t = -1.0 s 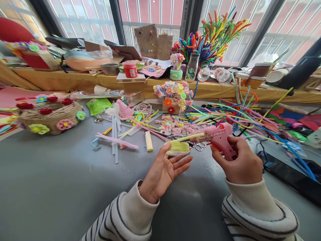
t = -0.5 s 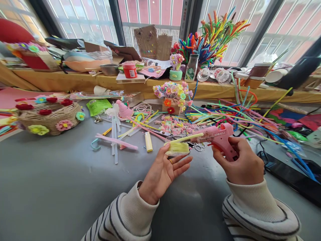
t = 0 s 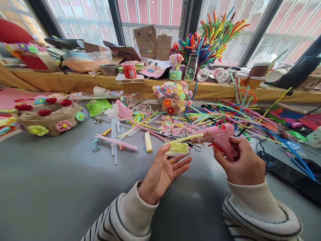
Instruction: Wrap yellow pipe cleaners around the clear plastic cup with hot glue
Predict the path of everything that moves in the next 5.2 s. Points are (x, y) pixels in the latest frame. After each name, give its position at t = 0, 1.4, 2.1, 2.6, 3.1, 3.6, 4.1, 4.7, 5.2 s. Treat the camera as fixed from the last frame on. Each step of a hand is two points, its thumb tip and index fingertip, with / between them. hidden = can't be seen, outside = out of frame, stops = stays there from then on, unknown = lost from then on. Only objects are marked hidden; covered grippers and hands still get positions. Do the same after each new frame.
pink hot glue gun: (221, 137) (224, 137) (225, 138) (224, 137) (225, 137) (225, 137) (227, 137) (242, 154) (251, 153)
left hand: (170, 144)/(179, 146) (170, 144)/(178, 146) (169, 144)/(178, 146) (169, 144)/(180, 147) (168, 143)/(180, 146) (168, 143)/(180, 145) (167, 143)/(177, 144) (168, 144)/(176, 140) (171, 145)/(169, 137)
right hand: (216, 145)/(227, 140) (218, 148)/(230, 141) (219, 148)/(231, 142) (221, 147)/(230, 142) (222, 147)/(231, 142) (222, 147)/(230, 142) (223, 145)/(233, 141) (237, 157)/(251, 156) (215, 146)/(209, 140)

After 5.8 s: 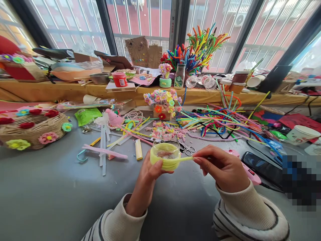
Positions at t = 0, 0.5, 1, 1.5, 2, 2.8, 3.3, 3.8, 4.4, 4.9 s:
clear plastic cup wrapped in yellow pipe cleaners: (166, 157) (169, 163) (172, 171) (174, 174) (174, 174) (176, 169) (176, 163) (174, 161) stops
left hand: (163, 158)/(165, 147) (161, 163)/(171, 150) (160, 170)/(175, 153) (159, 171)/(179, 159) (158, 168)/(177, 157) (162, 158)/(183, 161) (162, 153)/(179, 154) (175, 166)/(180, 153) stops
right hand: (195, 160)/(194, 159) (195, 165)/(199, 164) (197, 172)/(202, 172) (196, 175)/(201, 175) (195, 174)/(200, 171) (193, 173)/(191, 160) (191, 168)/(189, 157) (187, 167)/(186, 157) (185, 167)/(184, 158) (185, 168)/(183, 158)

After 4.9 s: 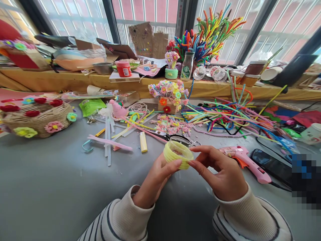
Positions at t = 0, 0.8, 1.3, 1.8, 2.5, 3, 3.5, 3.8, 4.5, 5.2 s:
clear plastic cup wrapped in yellow pipe cleaners: (179, 155) (178, 155) (177, 155) (177, 155) (176, 153) (167, 147) stops
pink hot glue gun: (241, 155) (241, 155) (241, 155) (241, 155) (241, 155) (237, 154) (233, 148) (235, 133) (222, 143) (222, 144)
left hand: (183, 158)/(186, 148) (183, 159)/(184, 148) (184, 160)/(183, 148) (183, 159)/(183, 147) (182, 156)/(181, 146) (168, 149)/(173, 137) (166, 153)/(172, 140) (167, 153)/(173, 141) (168, 153)/(170, 138) (168, 153)/(170, 139)
right hand: (192, 162)/(190, 152) (191, 162)/(190, 153) (191, 162)/(190, 153) (191, 162)/(189, 152) (195, 162)/(195, 149) (228, 153)/(245, 156) (230, 151)/(242, 153) (226, 142)/(237, 142) (211, 152)/(218, 147) (209, 153)/(218, 144)

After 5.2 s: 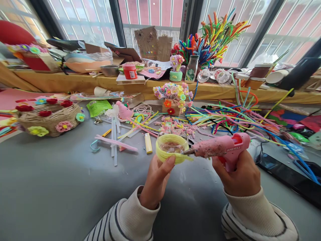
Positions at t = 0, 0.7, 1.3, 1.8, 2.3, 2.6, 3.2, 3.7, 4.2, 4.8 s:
pink hot glue gun: (228, 147) (228, 147) (228, 147) (229, 146) (229, 146) (230, 146) (229, 145) (243, 139) (239, 153) (261, 166)
right hand: (215, 155)/(224, 147) (215, 155)/(223, 150) (217, 154)/(224, 152) (217, 155)/(224, 152) (218, 154)/(225, 143) (218, 154)/(230, 140) (218, 154)/(224, 145) (224, 146)/(241, 153) (233, 156)/(249, 161) (198, 165)/(214, 168)

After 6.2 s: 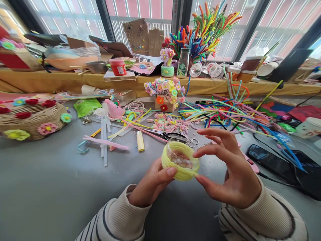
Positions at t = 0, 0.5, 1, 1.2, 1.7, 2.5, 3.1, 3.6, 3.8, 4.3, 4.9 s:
right hand: (196, 176)/(195, 157) (198, 179)/(197, 161) (199, 179)/(198, 165) (200, 179)/(199, 165) (198, 179)/(200, 166) (199, 180)/(201, 168) (198, 179)/(201, 168) (198, 179)/(200, 168) (198, 177)/(200, 168) (198, 176)/(199, 167) (200, 175)/(199, 164)

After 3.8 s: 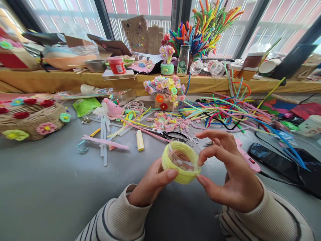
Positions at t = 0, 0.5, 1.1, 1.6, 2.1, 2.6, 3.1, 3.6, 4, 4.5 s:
clear plastic cup wrapped in yellow pipe cleaners: (182, 162) (182, 162) (181, 162) (181, 159) (176, 151) (172, 145) (171, 134) (166, 136) (166, 139) (166, 140)
left hand: (179, 170)/(190, 153) (179, 171)/(192, 155) (179, 168)/(192, 155) (178, 157)/(186, 148) (171, 147)/(177, 143) (168, 141)/(172, 136) (168, 131)/(171, 130) (164, 134)/(166, 131) (167, 141)/(166, 133) (169, 142)/(167, 134)
right hand: (198, 177)/(200, 167) (198, 176)/(200, 167) (200, 175)/(199, 163) (199, 169)/(198, 160) (190, 160)/(192, 155) (186, 150)/(187, 144) (179, 135)/(181, 133) (176, 140)/(177, 138) (175, 143)/(177, 142) (176, 144)/(178, 143)

